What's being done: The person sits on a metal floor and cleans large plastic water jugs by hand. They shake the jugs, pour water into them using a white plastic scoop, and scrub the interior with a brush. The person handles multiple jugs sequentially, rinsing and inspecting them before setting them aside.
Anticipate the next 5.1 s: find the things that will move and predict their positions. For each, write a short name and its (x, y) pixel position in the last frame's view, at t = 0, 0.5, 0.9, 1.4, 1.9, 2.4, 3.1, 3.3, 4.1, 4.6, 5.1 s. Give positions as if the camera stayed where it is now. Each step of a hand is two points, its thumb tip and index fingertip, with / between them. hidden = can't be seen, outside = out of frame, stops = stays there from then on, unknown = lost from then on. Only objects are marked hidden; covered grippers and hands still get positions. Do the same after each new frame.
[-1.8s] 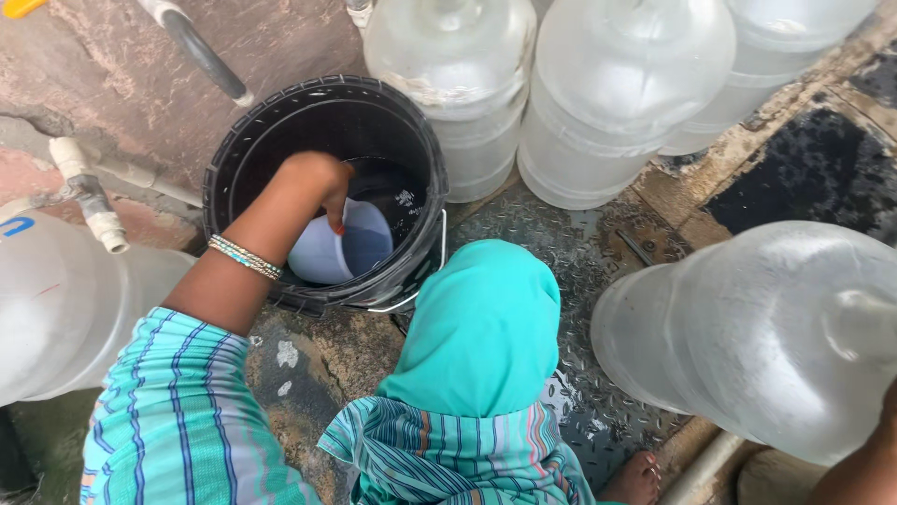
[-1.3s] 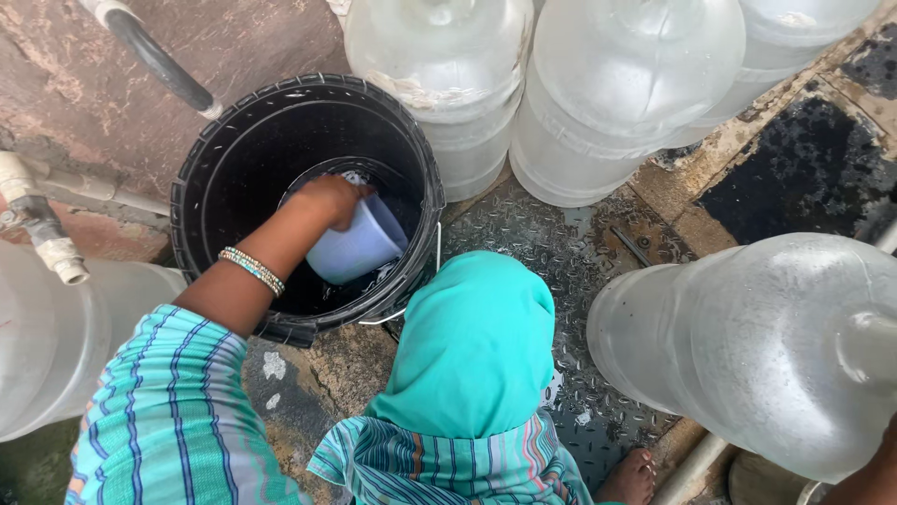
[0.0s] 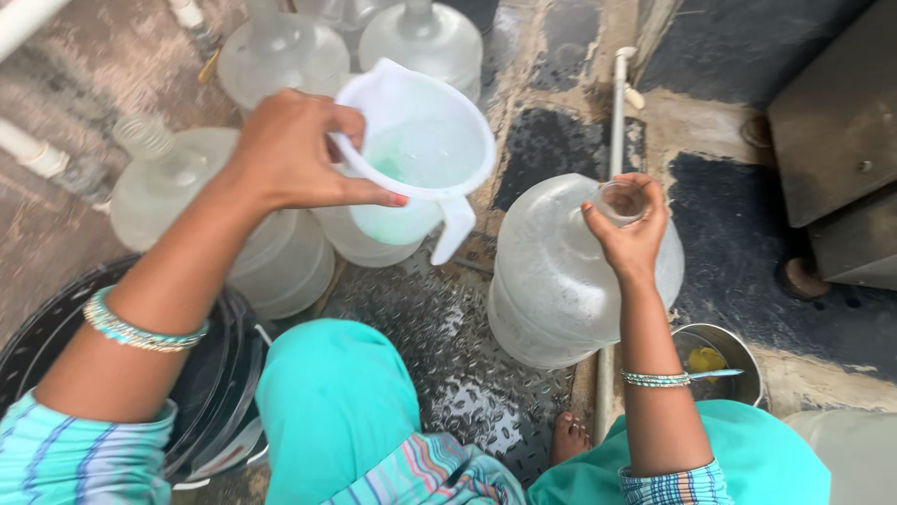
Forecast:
white plastic scoop with handle: (411, 157) (547, 177) (537, 155) (535, 124) (535, 141) (280, 145) (141, 312) (130, 304) (174, 321) stops
large clear plastic water jug: (575, 269) (577, 277) (577, 278) (582, 276) (568, 275) (566, 258) (565, 263) (566, 266) (630, 153) (557, 226) (598, 189)
left hand: (390, 210)/(344, 162) (560, 201)/(552, 125) (567, 180)/(575, 99) (574, 139)/(564, 68) (574, 154)/(575, 84) (272, 196)/(221, 153) (162, 334)/(135, 366) (158, 329)/(135, 363) (399, 166)/(394, 147) (448, 173)/(428, 165) (481, 175)/(452, 118)
right hand: (587, 204)/(620, 179) (589, 212)/(619, 181) (589, 212)/(620, 185) (585, 209)/(619, 186) (574, 218)/(613, 187) (581, 203)/(620, 184) (599, 206)/(632, 193) (601, 206)/(634, 193) (887, 178)/(867, 162) (752, 247)/(727, 266) (780, 251)/(754, 249)

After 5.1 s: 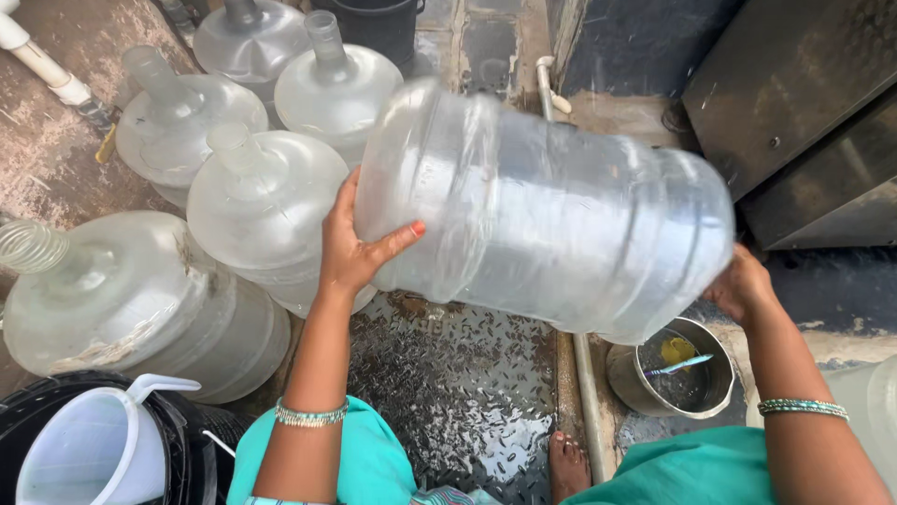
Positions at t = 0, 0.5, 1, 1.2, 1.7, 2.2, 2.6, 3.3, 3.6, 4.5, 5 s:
large clear plastic water jug: (544, 213) (549, 176) (506, 295) (508, 243) (543, 254) (538, 169) (515, 267) (531, 204) (515, 291) (520, 256) (534, 223)
left hand: (419, 232)/(379, 172) (325, 209)/(327, 175) (409, 234)/(363, 243) (393, 202)/(334, 191) (391, 236)/(400, 220) (287, 237)/(308, 199) (406, 241)/(353, 236) (390, 245)/(352, 193) (415, 244)/(369, 246) (400, 236)/(364, 222) (311, 223)/(358, 200)
right hand: (725, 240)/(700, 240) (765, 225)/(741, 210) (664, 300)/(645, 314) (693, 253)/(671, 258) (714, 269)/(694, 270) (801, 224)/(774, 201) (692, 264)/(670, 286) (735, 236)/(715, 230) (684, 276)/(674, 280) (697, 250)/(686, 253) (730, 248)/(701, 249)

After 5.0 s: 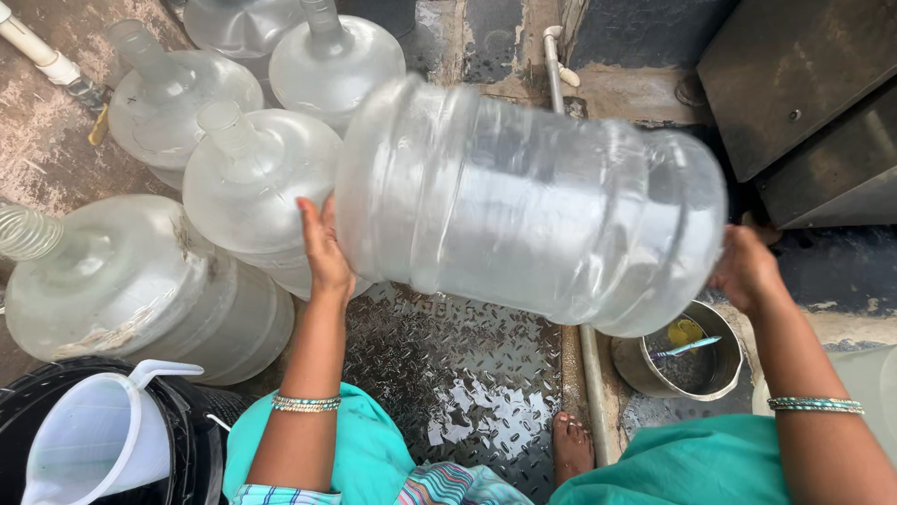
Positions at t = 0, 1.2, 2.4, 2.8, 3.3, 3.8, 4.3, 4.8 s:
large clear plastic water jug: (533, 206) (520, 192) (527, 152) (525, 198) (662, 151) (737, 128) (800, 194) (873, 184)
left hand: (299, 208)/(348, 184) (314, 175)/(321, 158) (482, 97)/outside (602, 101)/(538, 1) (800, 192)/outside (430, 197)/(432, 183) (632, 251)/(643, 256) (738, 246)/(742, 254)
right hand: (735, 231)/(705, 232) (740, 219)/(722, 211) (677, 265)/(660, 244) (570, 287)/(547, 261) (562, 270)/(538, 246) (593, 261)/(571, 237) (684, 301)/(668, 274) (738, 293)/(725, 269)

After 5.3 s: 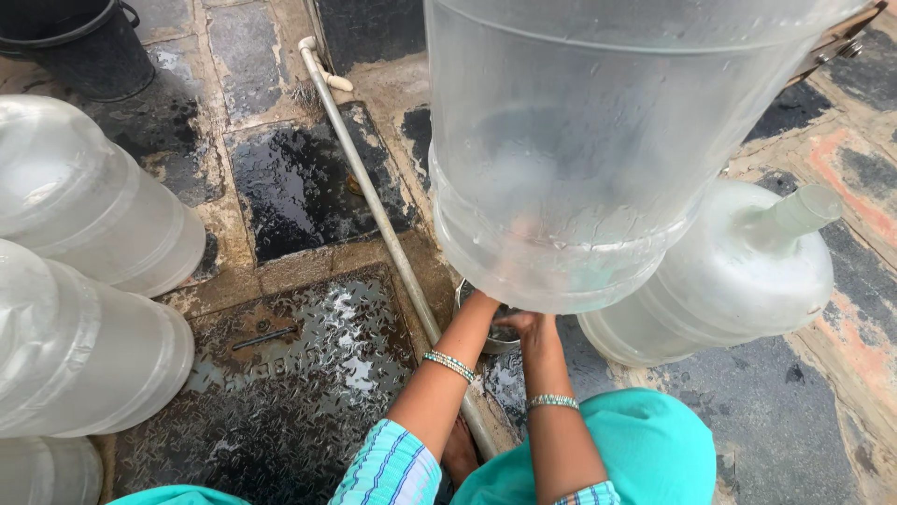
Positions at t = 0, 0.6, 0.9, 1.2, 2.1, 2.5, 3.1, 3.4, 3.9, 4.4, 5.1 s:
large clear plastic water jug: (596, 133) (631, 126) (635, 129) (602, 114) (616, 82) (655, 142) (485, 47) (373, 97) (200, 85) (230, 50) (353, 73)
left hand: (516, 222)/(530, 223) (509, 224)/(523, 225) (516, 220)/(530, 220) (517, 225)/(530, 225) (548, 200)/(555, 199) (517, 237)/(526, 232) (308, 274)/(349, 258) (311, 330)/(341, 309) (280, 358)/(301, 337) (59, 312)/(101, 274) outside/(12, 242)
right hand: (532, 267)/(516, 254) (535, 263)/(521, 247) (540, 255)/(524, 239) (542, 256)/(523, 241) (566, 231)/(542, 216) (545, 256)/(520, 240) (357, 250)/(390, 211) (297, 336)/(339, 304) (217, 318)/(264, 269) (293, 267)/(313, 223) (262, 314)/(284, 255)

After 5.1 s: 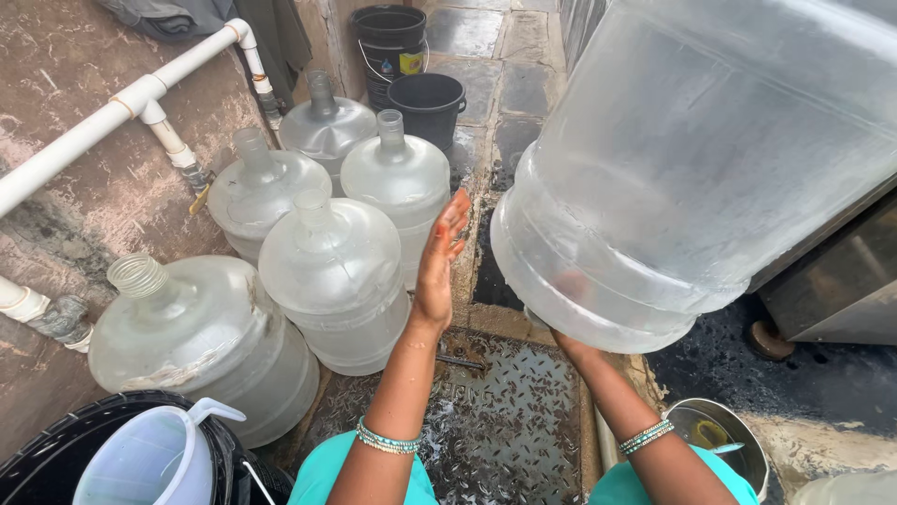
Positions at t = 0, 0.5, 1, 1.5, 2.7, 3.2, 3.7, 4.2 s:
large clear plastic water jug: (687, 161) (410, 164) (597, 196) (651, 185) (456, 202) (650, 180) (667, 154) (655, 149)
left hand: (431, 228)/(454, 197) (348, 226)/(383, 196) (404, 221)/(419, 197) (427, 217)/(446, 183) (386, 209)/(421, 189) (450, 238)/(474, 221) (491, 268)/(522, 262) (489, 272)/(515, 269)
right hand: (526, 307)/(549, 272) (522, 309)/(547, 267) (543, 297)/(559, 262) (534, 293)/(556, 258) (553, 285)/(562, 260) (574, 255)/(591, 224) (558, 250)/(587, 217) (538, 268)/(564, 234)

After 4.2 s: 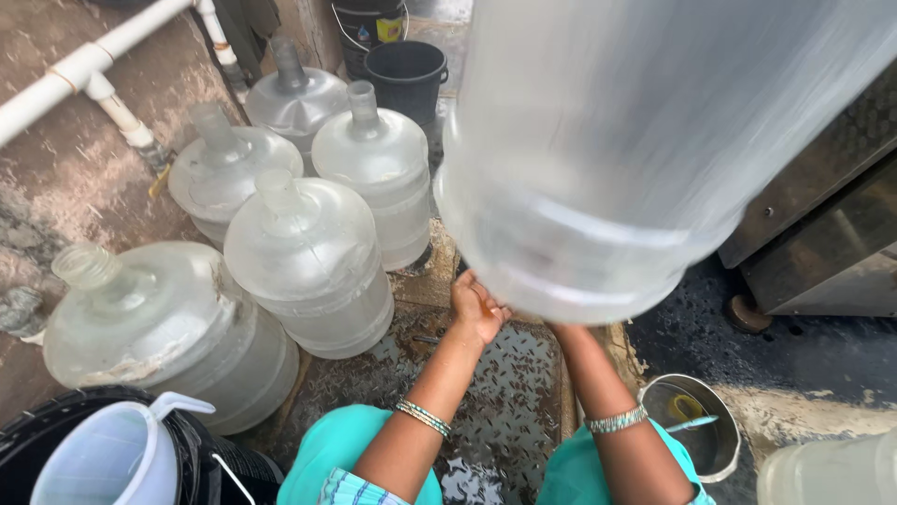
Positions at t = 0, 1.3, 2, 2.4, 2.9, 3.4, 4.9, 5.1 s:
large clear plastic water jug: (638, 140) (639, 175) (612, 192) (580, 205) (564, 192) (625, 165) (505, 124) (568, 150)
left hand: (472, 270)/(499, 266) (389, 219)/(421, 195) (415, 240)/(432, 187) (377, 228)/(407, 195) (360, 239)/(384, 194) (489, 279)/(520, 274) (476, 260)/(494, 253) (490, 257)/(505, 249)
right hand: (519, 267)/(546, 230) (527, 279)/(545, 251) (519, 284)/(543, 255) (515, 291)/(532, 261) (505, 264)/(526, 231) (519, 256)/(540, 226) (487, 251)/(503, 230) (489, 253)/(505, 233)

